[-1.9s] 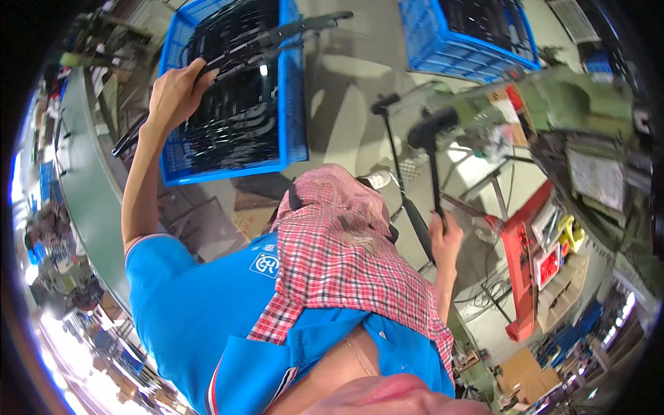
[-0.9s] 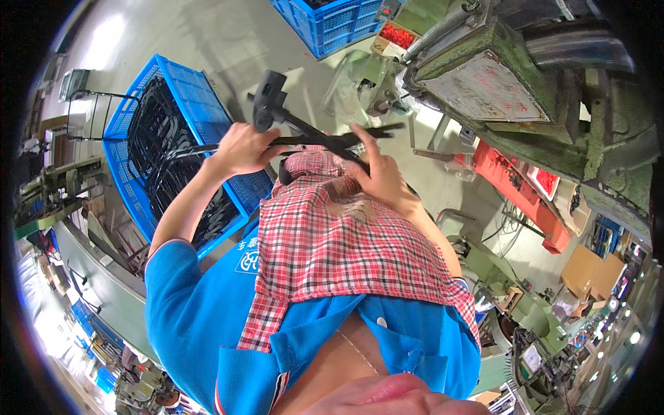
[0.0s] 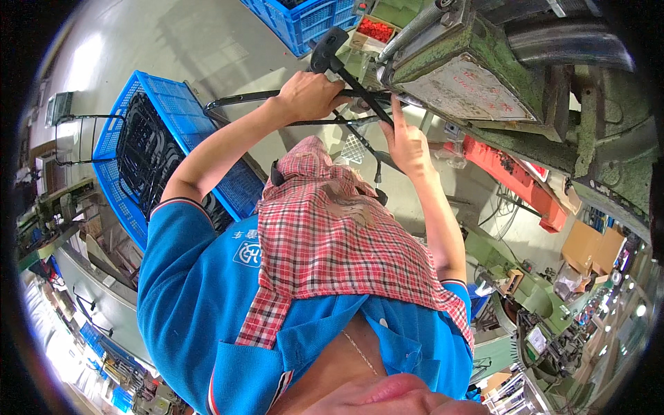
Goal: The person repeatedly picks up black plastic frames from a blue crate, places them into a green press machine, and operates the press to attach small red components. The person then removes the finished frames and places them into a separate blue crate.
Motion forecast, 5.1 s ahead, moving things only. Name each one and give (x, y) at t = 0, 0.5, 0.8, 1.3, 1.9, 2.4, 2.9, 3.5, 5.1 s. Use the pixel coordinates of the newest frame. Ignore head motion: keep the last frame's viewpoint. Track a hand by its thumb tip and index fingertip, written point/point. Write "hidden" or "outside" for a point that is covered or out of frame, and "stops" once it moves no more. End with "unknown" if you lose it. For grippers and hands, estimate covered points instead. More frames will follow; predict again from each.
black tubular seat frame with crossbars: (309, 106) (308, 103) (311, 105) (319, 110) (330, 104) (319, 102) (312, 105) stops
left hand: (348, 100)/(332, 94) (348, 100)/(334, 94) (347, 103)/(334, 96) (371, 73)/(366, 67) (405, 44)/(405, 43) (383, 103)/(379, 94) (360, 101)/(367, 79) (372, 86)/(371, 72) (313, 104)/(314, 100)
right hand: (382, 125)/(398, 95) (382, 123)/(396, 93) (379, 123)/(394, 95) (378, 135)/(394, 108) (376, 133)/(391, 104) (375, 131)/(390, 107) (375, 129)/(389, 108) (392, 125)/(395, 123) (386, 134)/(389, 136)

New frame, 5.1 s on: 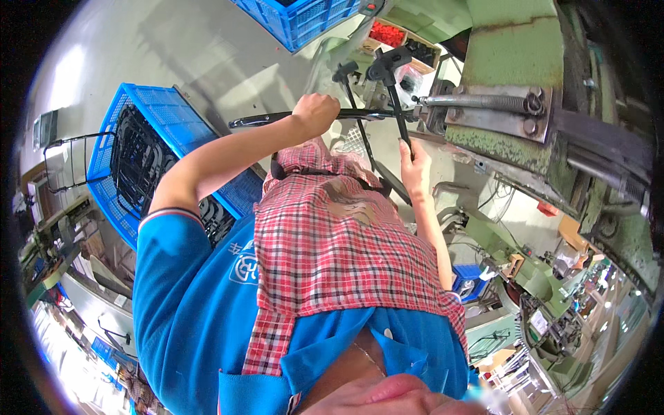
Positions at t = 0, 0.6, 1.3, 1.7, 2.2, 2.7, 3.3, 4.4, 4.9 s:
black tubular seat frame with crossbars: (320, 115) (326, 117) (335, 119) (325, 115) (328, 110) (326, 117) (328, 115) (372, 188) (480, 257)
black U-shaped tube frame with plastic end brackets: (399, 140) (404, 138) (403, 139) (400, 136) (404, 137) (403, 136) (403, 134) (427, 214) (515, 277)
small red plastic cap: hidden hidden hidden (387, 100) (400, 111) (398, 109) (398, 109) (414, 176) hidden
left hand: (325, 114)/(326, 110) (341, 98)/(327, 92) (379, 29)/(384, 28) (386, 105)/(384, 96) (402, 122)/(399, 104) (334, 116)/(330, 102) (327, 110)/(324, 108) (351, 185)/(342, 174) (486, 233)/(476, 238)
right hand: (402, 143)/(403, 143) (408, 145)/(411, 151) (405, 146)/(409, 146) (404, 142)/(406, 141) (404, 140)/(406, 139) (405, 138)/(407, 137) (405, 138)/(406, 141) (432, 225)/(442, 209) (481, 281)/(490, 274)

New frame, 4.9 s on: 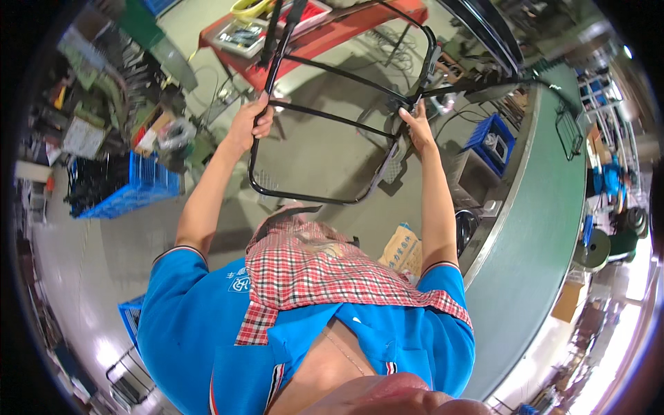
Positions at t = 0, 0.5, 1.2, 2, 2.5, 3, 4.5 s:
black tubular seat frame with crossbars: (337, 104) (403, 115) (442, 85) (434, 94) (436, 107) (440, 84) (449, 101)
black U-shaped tube frame with plastic end brackets: (389, 57) (357, 95) (397, 69) (394, 90) (398, 96) (402, 76) (403, 60)
left hand: (263, 97)/(281, 108) (389, 111)/(402, 106) (430, 76)/(437, 65) (440, 70)/(437, 67) (441, 79)/(439, 79) (444, 76)/(443, 72) (436, 75)/(449, 78)
right hand: (398, 110)/(410, 97) (417, 124)/(424, 120) (449, 95)/(455, 88) (443, 111)/(447, 107) (441, 115)/(447, 105) (442, 96)/(447, 92) (450, 85)/(454, 84)

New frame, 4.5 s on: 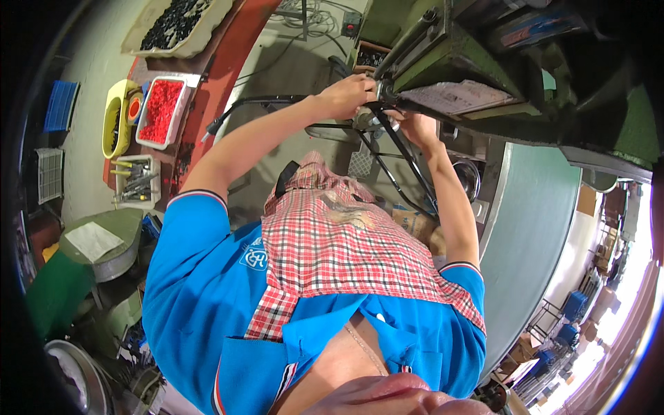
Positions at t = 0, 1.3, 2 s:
left hand: (360, 105)/(381, 99) (314, 118)/(311, 106) (311, 117)/(305, 109)
right hand: (387, 110)/(392, 102) (407, 162)/(416, 151) (410, 158)/(418, 155)

